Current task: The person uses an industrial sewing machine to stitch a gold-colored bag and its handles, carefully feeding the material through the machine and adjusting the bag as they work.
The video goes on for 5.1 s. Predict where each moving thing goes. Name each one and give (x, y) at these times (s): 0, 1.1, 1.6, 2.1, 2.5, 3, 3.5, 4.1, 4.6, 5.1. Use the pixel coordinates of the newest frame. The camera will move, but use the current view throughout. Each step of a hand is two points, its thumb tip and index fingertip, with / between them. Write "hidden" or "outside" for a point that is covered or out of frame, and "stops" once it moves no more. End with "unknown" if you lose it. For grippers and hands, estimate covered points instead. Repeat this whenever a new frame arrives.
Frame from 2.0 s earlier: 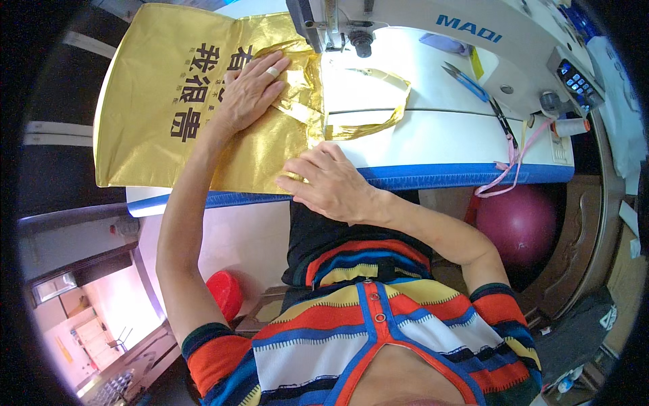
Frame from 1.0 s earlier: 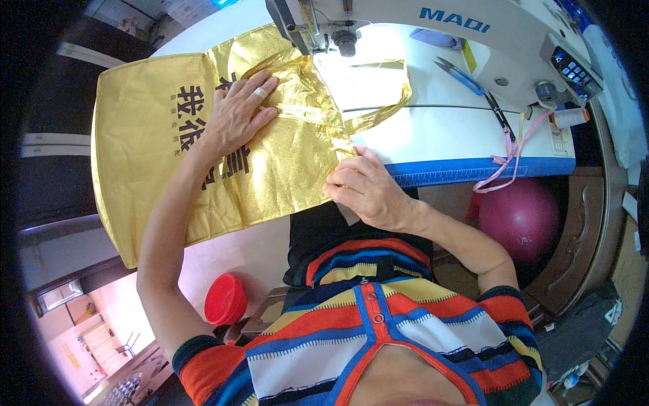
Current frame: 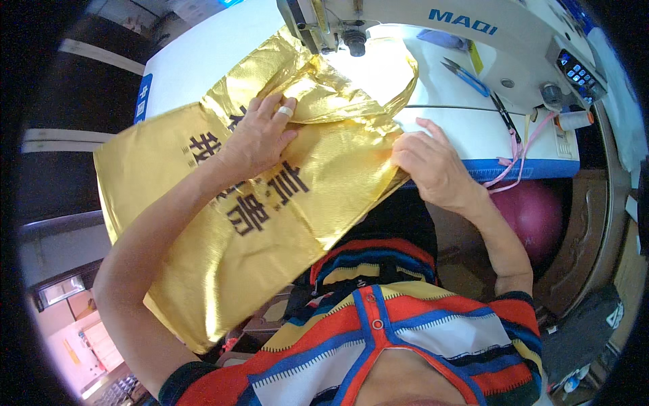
gold tote bag with black lettering: (253, 178) (276, 185) (280, 190) (283, 188) (282, 188) (277, 210) (312, 210) (345, 230) (353, 235) (355, 196)
left hand: (295, 134)/(292, 101) (286, 76)/(300, 46) (291, 74)/(298, 54) (286, 75)/(303, 53) (287, 71)/(302, 49) (271, 72)/(288, 54) (284, 87)/(295, 58) (308, 99)/(304, 64) (307, 100)/(315, 72) (345, 96)/(326, 65)
right hand: (409, 163)/(401, 161) (352, 98)/(337, 92) (358, 92)/(339, 84) (362, 93)/(348, 82) (384, 259)/(349, 257) (349, 256)/(343, 246) (411, 169)/(400, 155) (455, 235)/(443, 208) (464, 288)/(462, 218) (449, 198)/(448, 160)

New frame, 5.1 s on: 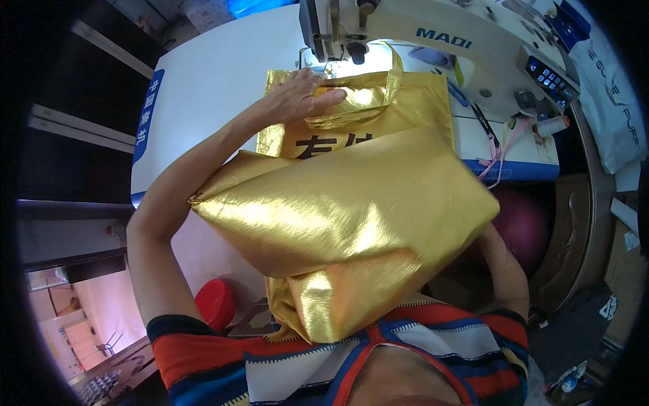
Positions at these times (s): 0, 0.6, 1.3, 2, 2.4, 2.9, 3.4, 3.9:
gold tote bag with black lettering: (345, 193) (364, 219) (348, 168) (352, 165) (351, 155) (354, 150) stops
left hand: (340, 103)/(324, 78) (343, 142)/(325, 86) (330, 111)/(329, 85) (321, 140)/(320, 94) (330, 129)/(321, 92) (325, 127)/(321, 92) (323, 126)/(324, 91) (330, 128)/(323, 91)
right hand: (432, 193)/(430, 161) (434, 286)/(426, 233) (409, 130)/(379, 109) (390, 153)/(375, 117) (354, 221)/(325, 194) (356, 211)/(344, 185) (364, 208)/(348, 181) (369, 211)/(352, 184)

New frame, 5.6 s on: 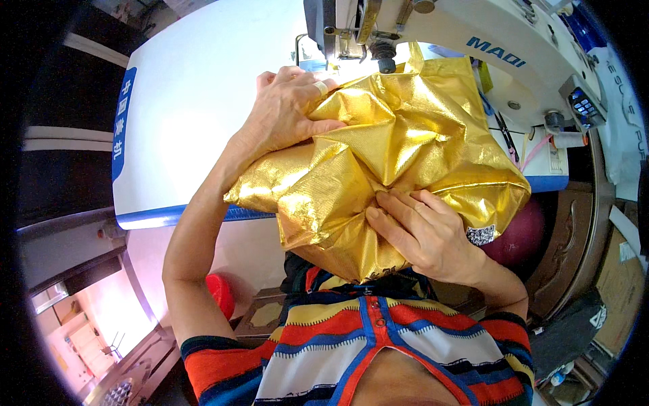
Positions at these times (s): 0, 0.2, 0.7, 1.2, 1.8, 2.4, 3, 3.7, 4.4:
gold tote bag with black lettering: (381, 162) (385, 162) (401, 158) (404, 154) (413, 144) (421, 145) (409, 142) stops
left hand: (342, 130)/(333, 85) (343, 127)/(334, 83) (344, 122)/(335, 82) (353, 125)/(337, 82) (355, 125)/(330, 91) (354, 122)/(331, 93) (352, 121)/(337, 94) (358, 118)/(342, 89) (358, 118)/(339, 86)
right hand: (394, 238)/(376, 210) (401, 235)/(383, 206) (428, 223)/(411, 197) (437, 220)/(421, 197) (466, 195)/(444, 176) (493, 190)/(509, 144) (474, 155)/(466, 112) (472, 144)/(458, 103) (477, 148)/(461, 107)

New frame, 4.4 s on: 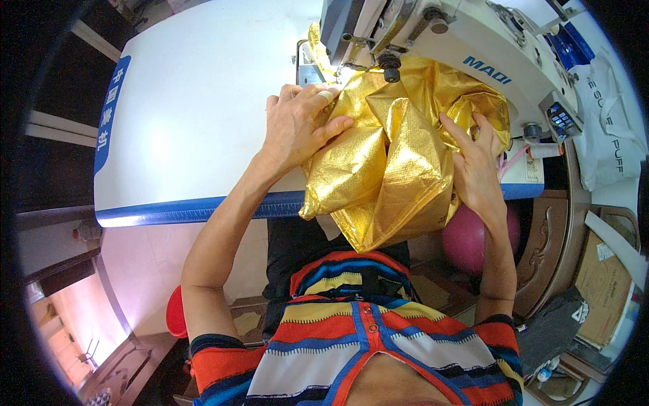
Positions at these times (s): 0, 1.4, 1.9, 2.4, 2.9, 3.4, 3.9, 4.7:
left hand: (351, 124)/(334, 94) (352, 117)/(344, 91) (350, 122)/(342, 93) (351, 121)/(341, 93) (348, 119)/(344, 91) (332, 119)/(324, 105) (313, 116)/(319, 99) (347, 121)/(348, 91)
right hand: (461, 156)/(448, 119) (446, 134)/(431, 104) (443, 145)/(433, 106) (442, 139)/(431, 103) (434, 135)/(427, 102) (461, 141)/(494, 121) (462, 137)/(480, 116) (474, 136)/(466, 111)

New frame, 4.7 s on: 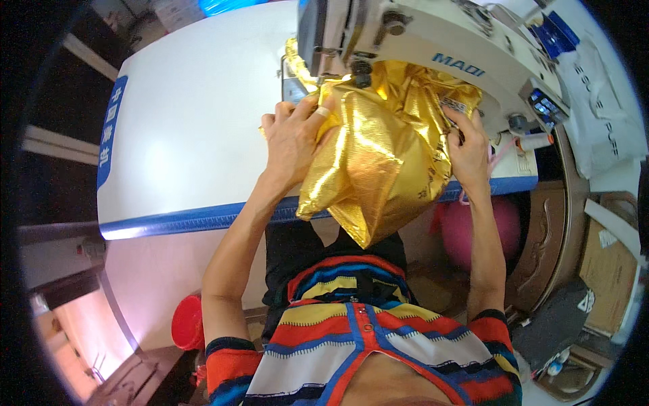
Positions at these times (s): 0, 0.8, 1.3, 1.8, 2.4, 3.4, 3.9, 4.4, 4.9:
gold tote bag with black lettering: (383, 145) (380, 149) (381, 149) (380, 149) (379, 148) (374, 151) (370, 151) (374, 153) (390, 154)
left hand: (331, 129)/(330, 100) (339, 133)/(335, 104) (340, 132)/(335, 104) (336, 135)/(345, 113) (337, 130)/(350, 112) (329, 127)/(337, 112) (323, 125)/(330, 113) (321, 120)/(327, 107) (353, 151)/(367, 132)
right hand: (458, 132)/(447, 108) (454, 129)/(442, 106) (455, 130)/(445, 105) (455, 131)/(445, 105) (454, 128)/(443, 102) (450, 162)/(452, 137) (446, 175)/(455, 146) (450, 181)/(462, 152) (464, 166)/(472, 145)

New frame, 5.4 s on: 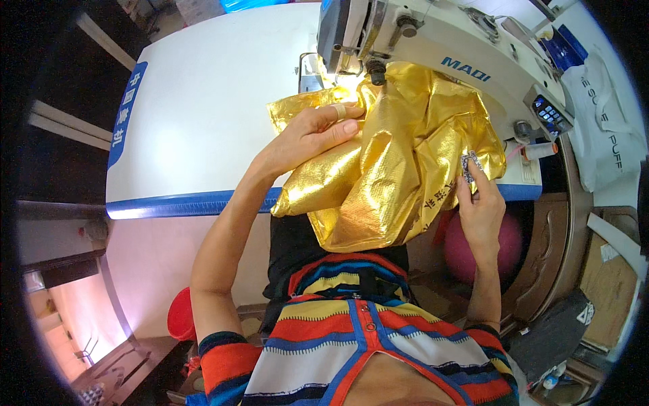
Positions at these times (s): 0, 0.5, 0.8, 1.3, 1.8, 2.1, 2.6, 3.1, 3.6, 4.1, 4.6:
left hand: (357, 125)/(362, 114) (360, 132)/(361, 118) (371, 149)/(362, 124) (358, 149)/(323, 99) (368, 147)/(334, 119) (371, 145)/(333, 125) (367, 137)/(337, 104) stops
right hand: (463, 180)/(472, 164) (463, 176)/(471, 159) (469, 159)/(472, 145) (469, 154)/(469, 141) (468, 136)/(466, 125) (453, 132)/(465, 117) (439, 138)/(462, 117) stops

